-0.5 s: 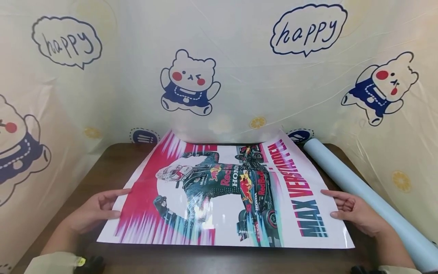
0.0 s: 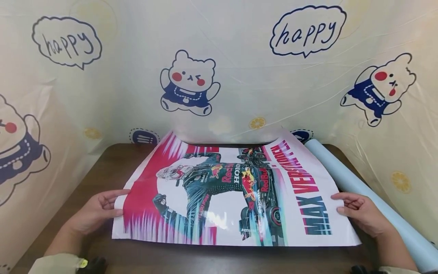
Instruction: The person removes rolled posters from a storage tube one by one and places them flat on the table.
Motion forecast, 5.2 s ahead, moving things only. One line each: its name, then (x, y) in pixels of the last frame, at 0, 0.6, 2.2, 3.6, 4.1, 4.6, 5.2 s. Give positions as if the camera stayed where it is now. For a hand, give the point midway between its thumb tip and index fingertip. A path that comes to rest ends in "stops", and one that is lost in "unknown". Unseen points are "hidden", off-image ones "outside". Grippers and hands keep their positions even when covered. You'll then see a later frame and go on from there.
Max Verstappen racing poster: (227, 187) (226, 186) (222, 195) (228, 196) (230, 197) (230, 199) (230, 201)
left hand: (119, 201) (121, 202) (139, 188) (137, 163) stops
right hand: (328, 203) (326, 204) (301, 193) (305, 156) (310, 154) (307, 161) (307, 165)

